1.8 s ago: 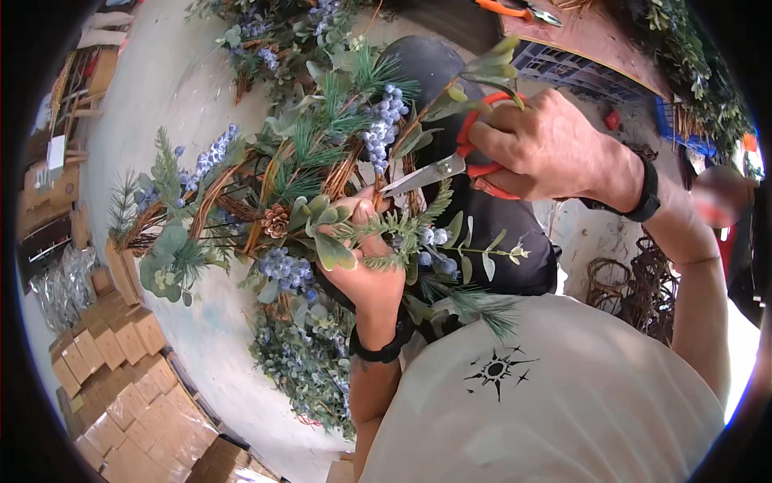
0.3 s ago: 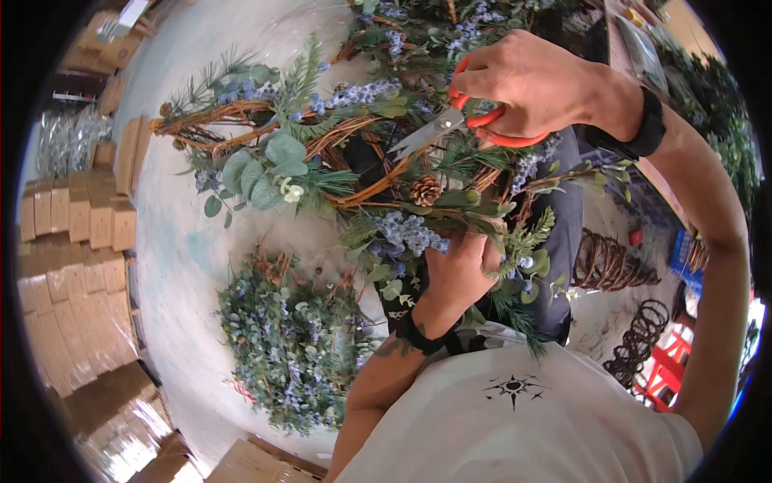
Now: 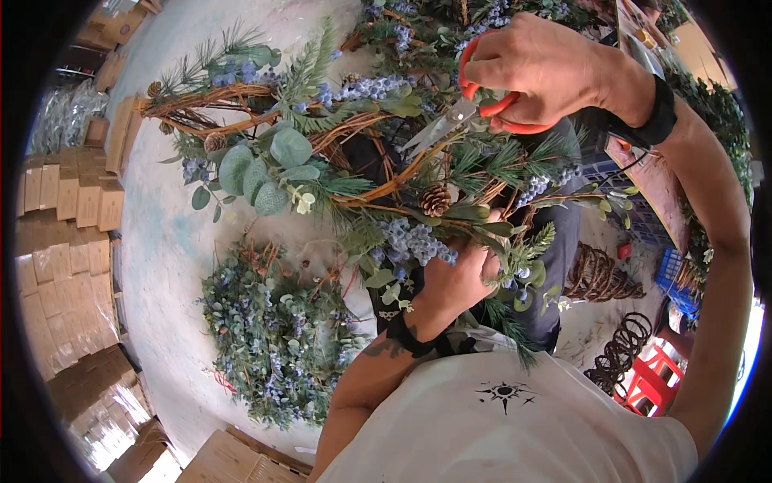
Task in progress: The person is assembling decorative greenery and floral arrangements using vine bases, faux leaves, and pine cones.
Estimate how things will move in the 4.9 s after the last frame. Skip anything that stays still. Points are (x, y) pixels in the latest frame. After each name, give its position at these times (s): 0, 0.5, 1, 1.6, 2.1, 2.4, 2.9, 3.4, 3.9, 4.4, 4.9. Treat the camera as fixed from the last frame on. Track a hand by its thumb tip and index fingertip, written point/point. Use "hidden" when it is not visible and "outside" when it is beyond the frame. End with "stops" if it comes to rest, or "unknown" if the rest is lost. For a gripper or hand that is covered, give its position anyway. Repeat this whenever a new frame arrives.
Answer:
red-handled scissors: (462, 111) (439, 141) (448, 72) (314, 103) (326, 111) (361, 54) (550, 138) (592, 143) (676, 133) (479, 256) (552, 229)
vine cone decorated with greenery and blue berries: (362, 163) (355, 166) (353, 159) (353, 151) (351, 148) (350, 137) (324, 120) (378, 158) (391, 65) (401, 158) (434, 170)
left hand: (490, 250)/(495, 219) (495, 254)/(499, 230) (499, 254)/(509, 219) (504, 251)/(503, 246) (504, 250)/(513, 214) (490, 264)/(499, 232) (440, 135)/(411, 110) (476, 151)/(451, 143) (373, 68)/(387, 14) (355, 271)/(380, 224) (469, 282)/(475, 251)
right hand: (500, 122)/(474, 80) (477, 135)/(450, 110) (477, 105)/(466, 68) (354, 124)/(358, 81) (353, 146)/(372, 99) (368, 100)/(396, 76) (537, 144)/(535, 138) (596, 145)/(568, 143) (695, 144)/(671, 127) (474, 267)/(499, 242) (551, 258)/(566, 215)

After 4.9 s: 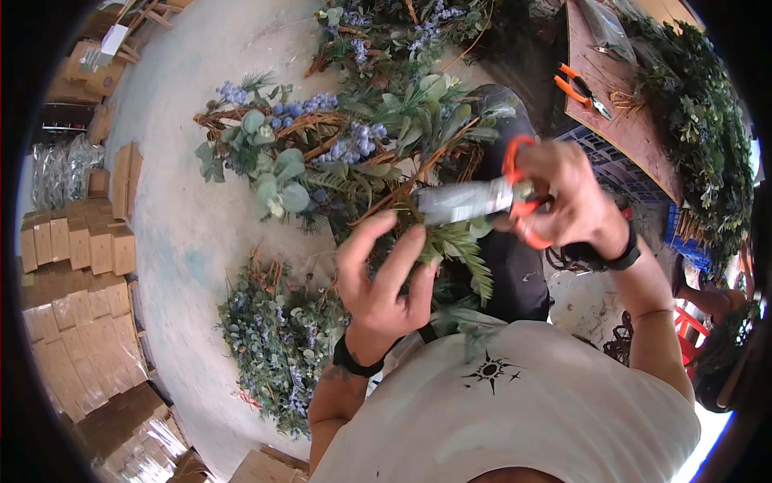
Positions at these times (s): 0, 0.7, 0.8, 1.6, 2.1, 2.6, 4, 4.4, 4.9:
red-handled scissors: (501, 194) (488, 167) (488, 167) (441, 74) (381, 131) (387, 139) (261, 130) (264, 135) (622, 74)
vine cone decorated with greenery and blue berries: (368, 163) (367, 169) (366, 170) (368, 174) (368, 171) (384, 160) (376, 169) (373, 172) (348, 183)
left hand: (426, 259)/(415, 226) (420, 267)/(428, 254) (419, 267)/(427, 254) (429, 275)/(436, 265) (448, 275)/(451, 269) (456, 271)/(455, 267) (478, 275)/(473, 267) (478, 278)/(471, 271) (427, 269)/(396, 229)
right hand: (508, 224)/(510, 178) (523, 173)/(512, 138) (524, 174)/(513, 138) (471, 117)/(463, 57) (407, 167)/(425, 105) (427, 188)/(422, 143) (295, 160)/(307, 103) (295, 157)/(303, 113) (608, 80)/(629, 90)

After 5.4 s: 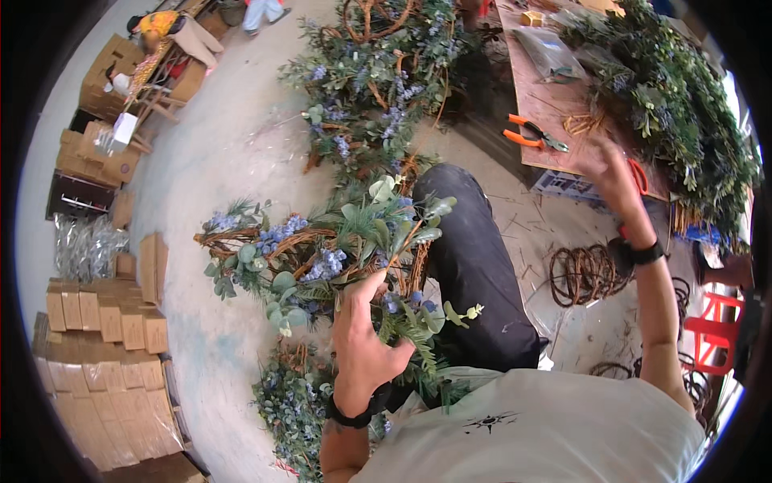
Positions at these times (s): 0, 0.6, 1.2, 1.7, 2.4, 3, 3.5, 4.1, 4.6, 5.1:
vine cone decorated with greenery and blue berries: (344, 254) (329, 216) (320, 76) (379, 31) stops
bare spiral vine cone: (589, 274) (589, 274) (589, 274) (589, 274) (589, 274) (619, 261) (652, 274) (636, 296) (663, 311) hidden
bare spiral vine cone: hidden hidden hidden hidden (632, 267) (622, 249) (628, 261) (614, 272) (613, 270) (628, 273)
left hand: (406, 326)/(381, 273) (376, 334)/(335, 268) (227, 382)/(212, 326) unknown
right hand: (583, 166)/(589, 138) (379, 241)/(377, 227) outside (558, 176)/(564, 157) (604, 313)/(602, 319) (578, 255)/(590, 249) (609, 250)/(608, 254) (591, 284)/(594, 286) (615, 293)/(614, 294) (624, 259)/(590, 242)

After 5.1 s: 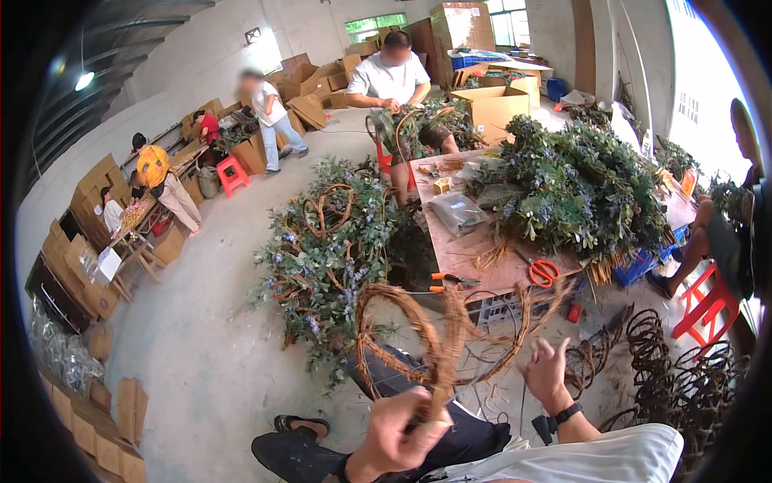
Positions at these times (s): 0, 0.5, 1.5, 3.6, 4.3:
bare spiral vine cone: (446, 338) (392, 296) (355, 405) (328, 412) (319, 403)
left hand: (451, 420)/(443, 415) (310, 395)/(291, 379) (333, 397)/(324, 382) (261, 390)/(259, 388) (268, 384)/(258, 372)
right hand: (564, 335)/(535, 340) (456, 260)/(468, 228) (329, 400)/(309, 379) (541, 247)/(541, 237) (548, 265)/(549, 261)

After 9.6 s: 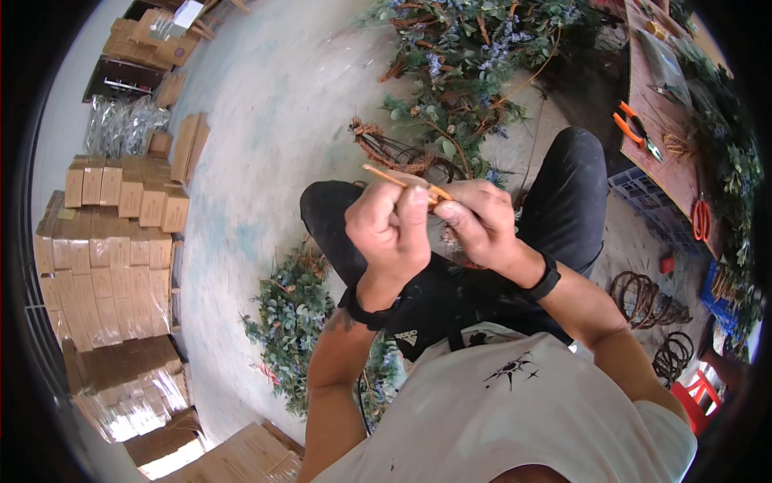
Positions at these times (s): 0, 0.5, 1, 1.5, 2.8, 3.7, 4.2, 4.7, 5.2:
long leafy garland with brown stem: (452, 130) (437, 129) (367, 161) (411, 157) (455, 141) (457, 132) (460, 139) (439, 127) (422, 120)
pine sprig with frosted pine cone: (450, 237) (462, 244) (468, 233) (433, 249) (446, 241) (469, 246) (479, 262) (486, 242) (452, 241)
left hand: (414, 181)/(419, 187) (424, 187)/(426, 185) (418, 185)/(412, 189) (394, 200)/(390, 200) (392, 170)/(386, 157) (413, 199)/(420, 175) (415, 238)/(416, 244) (429, 197)/(441, 176) (409, 173)/(428, 157)
right hand: (438, 212)/(434, 198) (451, 190)/(442, 176) (467, 172)/(454, 159) (421, 214)/(412, 208) (423, 218)/(434, 226) (440, 216)/(444, 228) (451, 249)/(442, 247) (462, 216)/(458, 231) (439, 209)/(435, 217)

